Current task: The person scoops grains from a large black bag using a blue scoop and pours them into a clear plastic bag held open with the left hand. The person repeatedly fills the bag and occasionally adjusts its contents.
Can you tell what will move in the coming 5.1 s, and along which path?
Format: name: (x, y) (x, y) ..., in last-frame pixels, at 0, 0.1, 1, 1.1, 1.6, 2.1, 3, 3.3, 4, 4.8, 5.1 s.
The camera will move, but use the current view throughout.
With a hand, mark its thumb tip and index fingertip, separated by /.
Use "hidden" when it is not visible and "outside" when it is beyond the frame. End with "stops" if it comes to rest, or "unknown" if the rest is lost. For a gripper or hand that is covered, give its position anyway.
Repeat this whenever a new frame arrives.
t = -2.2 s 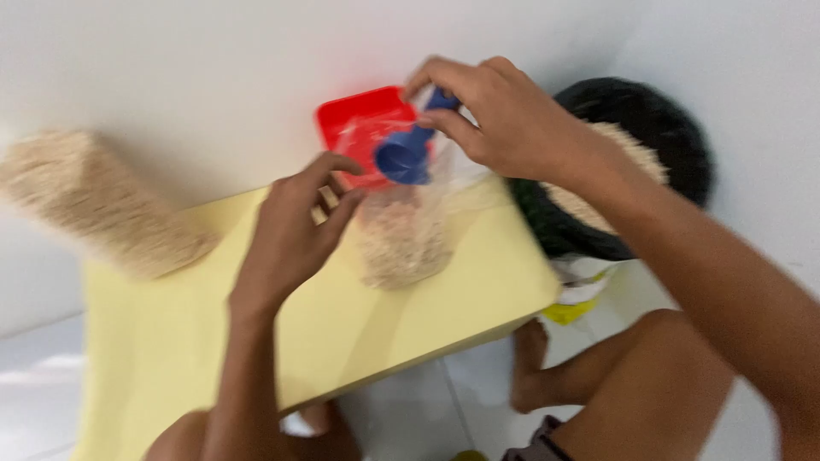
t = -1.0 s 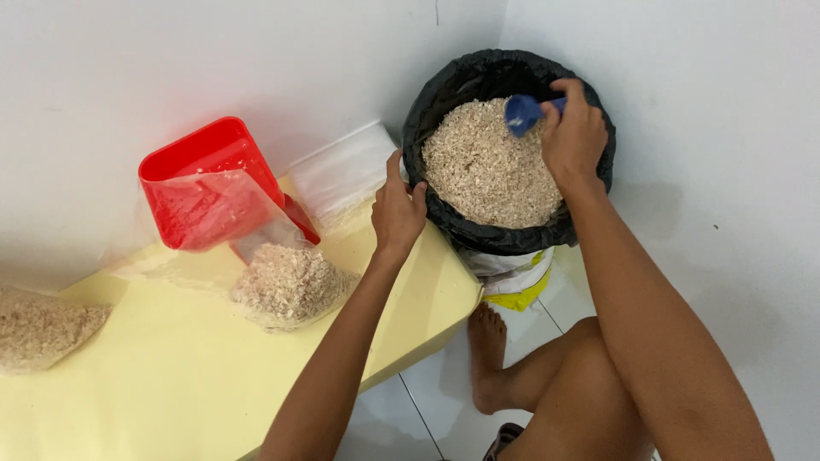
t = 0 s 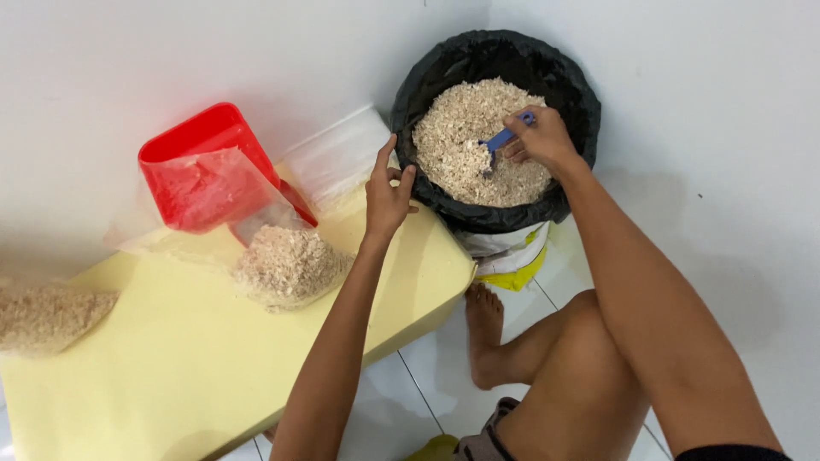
blue plastic scoop: (495, 142) (492, 143) (493, 131) (492, 131) (495, 130) (495, 135) (459, 69) (293, 70) (128, 236) (96, 247) (123, 130)
partly filled clear plastic bag of grains: (272, 246) (272, 246) (272, 246) (272, 246) (272, 246) (272, 246) (272, 246) (272, 246) (250, 280) (233, 287) (238, 281)
left hand: (408, 167)/(392, 137) (411, 168)/(394, 138) (418, 168)/(399, 139) (418, 169)/(398, 139) (415, 169)/(396, 139) (412, 166)/(395, 138) (123, 283)/(125, 258) (37, 332)/(20, 297) (34, 341)/(38, 342) (40, 330)/(40, 330) (54, 313)/(49, 309)
right hand: (507, 118)/(510, 123) (505, 118)/(508, 125) (516, 95)/(510, 110) (516, 93)/(510, 109) (525, 96)/(519, 110) (520, 100)/(516, 115) (513, 35)/(494, 45) (329, 27)/(308, 38) (92, 209)/(111, 203) (78, 212)/(83, 212) (107, 50)/(124, 50)

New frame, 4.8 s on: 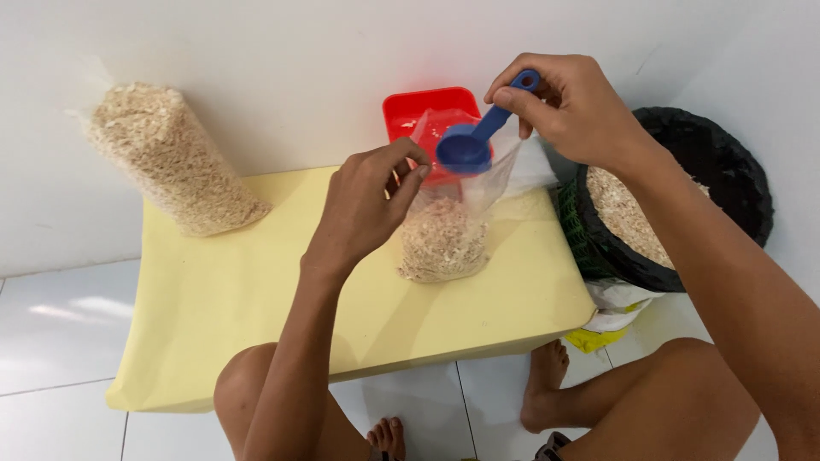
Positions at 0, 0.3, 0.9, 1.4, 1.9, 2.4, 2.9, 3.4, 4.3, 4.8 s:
blue plastic scoop: (480, 133) (565, 64) (634, 183) (688, 173) (656, 189) (636, 193) (640, 183) (661, 171) (521, 80) (477, 157)
left hand: (421, 173)/(421, 173) (433, 166)/(435, 161) (608, 192)/(584, 178) (579, 199)/(572, 169) (577, 201)/(573, 171) (579, 202)/(573, 173) (573, 203)/(567, 173) (587, 212)/(563, 180) (420, 133)/(387, 146) (393, 150)/(394, 155)
right hand: (499, 104)/(494, 106) (639, 13)/(624, 17) (662, 159)/(657, 169) (714, 160)/(700, 166) (670, 173)/(665, 182) (678, 178)/(663, 188) (688, 170)/(667, 180) (711, 167)/(688, 172) (582, 36)/(558, 52) (474, 131)/(479, 130)

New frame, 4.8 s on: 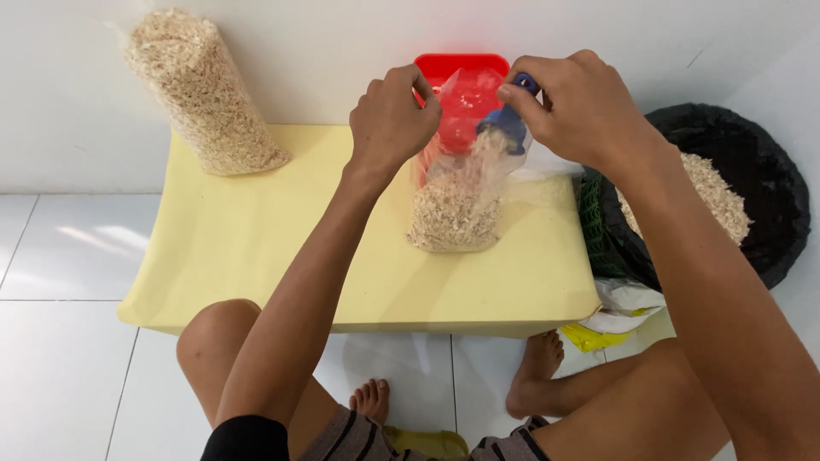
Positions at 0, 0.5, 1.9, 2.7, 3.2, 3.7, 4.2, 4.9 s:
blue plastic scoop: (509, 120) (526, 127) (547, 97) (678, 190) (680, 183) (673, 197) (674, 189) (693, 182)
partly filled clear plastic bag of grains: (457, 193) (463, 189) (472, 180) stops
left hand: (423, 105)/(423, 110) (431, 102)/(433, 108) (415, 80)/(416, 55) (626, 189)/(616, 169) (605, 191)/(592, 167) (606, 195)/(595, 173) (602, 196)/(592, 173) (625, 198)/(598, 166)
right hand: (510, 90)/(515, 92) (533, 98)/(539, 101) (586, 71)/(575, 74) (700, 174)/(691, 187) (698, 186)/(684, 189) (705, 182)/(684, 191) (732, 182)/(701, 189) (755, 185)/(730, 187)

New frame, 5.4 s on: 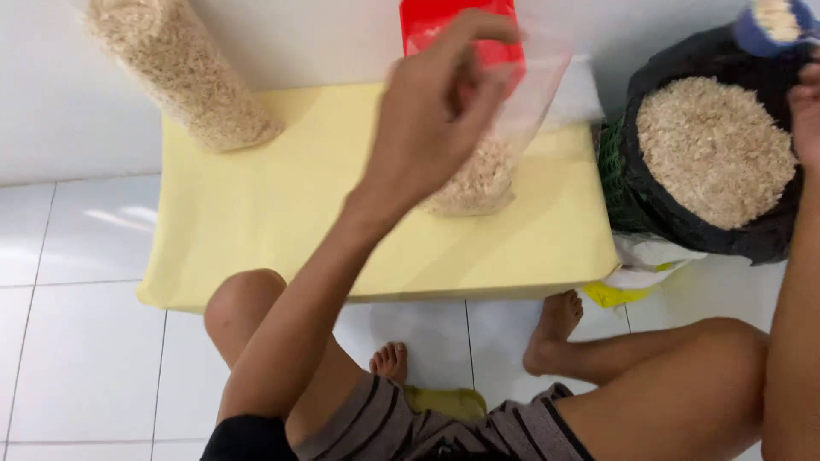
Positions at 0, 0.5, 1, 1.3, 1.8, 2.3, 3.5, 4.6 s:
blue plastic scoop: (671, 133) (601, 119) (485, 95) (465, 101) (462, 88) outside (694, 144) (694, 156)
partly filled clear plastic bag of grains: (487, 154) (487, 154) (457, 176) (456, 176) (453, 172) (482, 163) stops
left hand: (506, 89)/(517, 51) (421, 140)/(421, 99) (408, 126)/(406, 120) (410, 125)/(406, 123) (411, 125)/(413, 119) (474, 129)/(479, 87) (615, 158)/(607, 122) (609, 154)/(600, 123)

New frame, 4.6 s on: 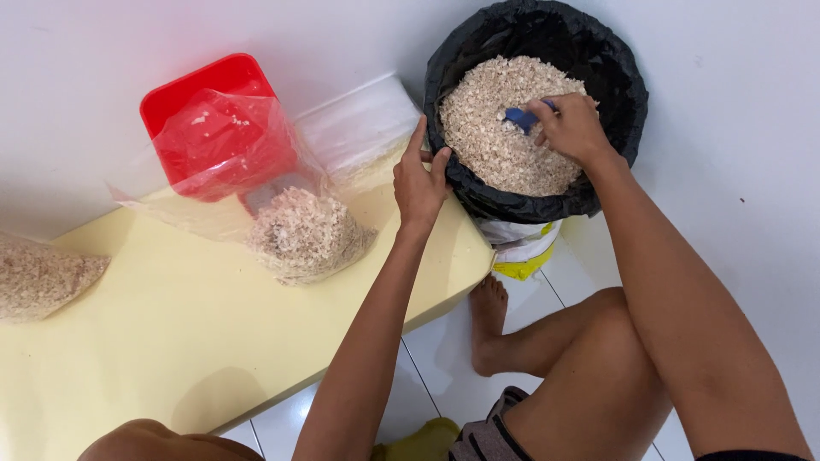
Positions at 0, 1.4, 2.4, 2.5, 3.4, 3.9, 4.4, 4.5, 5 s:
blue plastic scoop: (527, 117) (538, 111) (554, 27) (519, 2) (157, 162) (202, 233) (68, 144) (235, 24) (502, 183)
partly filled clear plastic bag of grains: (284, 211) (284, 211) (284, 211) (284, 211) (228, 275) (187, 305) (122, 346) (120, 372) (120, 372)
left hand: (441, 149)/(420, 120) (443, 151)/(421, 121) (293, 263)/(289, 206) (170, 240)/(149, 197) (111, 206)/(121, 214) (112, 203)/(123, 209) (90, 193)/(93, 182) (39, 210)/(41, 197) (233, 319)/(208, 277)
right hand: (532, 100)/(537, 130) (588, 88)/(566, 102) outside/(602, 7) outside (198, 52)/(209, 95) (206, 195)/(225, 181) (217, 14)/(202, 17) outside (534, 173)/(547, 127)

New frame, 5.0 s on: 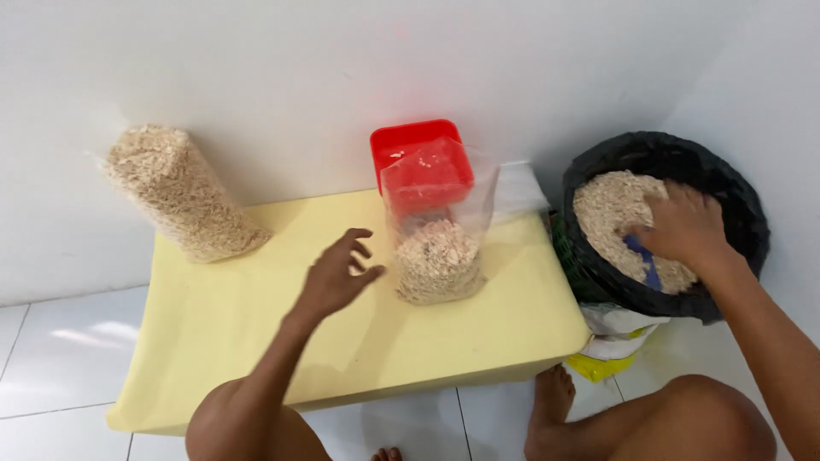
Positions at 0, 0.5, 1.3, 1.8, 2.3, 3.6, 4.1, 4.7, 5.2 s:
partly filled clear plastic bag of grains: (438, 238) (418, 206) (422, 215) (415, 207) (412, 210) (425, 208) (426, 208) (423, 204) (419, 198)
left hand: (380, 273)/(369, 237) (426, 276)/(403, 229) (427, 266)/(411, 223) (419, 252)/(408, 214) (392, 245)/(392, 236) (422, 274)/(412, 237) (423, 276)/(413, 234) (426, 271)/(415, 228) (424, 259)/(410, 210)
right hand: (627, 235)/(643, 204) (435, 283)/(435, 224) (444, 254)/(444, 214) (450, 258)/(446, 193) (464, 224)/(460, 221) (455, 265)/(450, 231) (452, 277)/(450, 234) (443, 264)/(443, 216) (454, 240)/(454, 190)

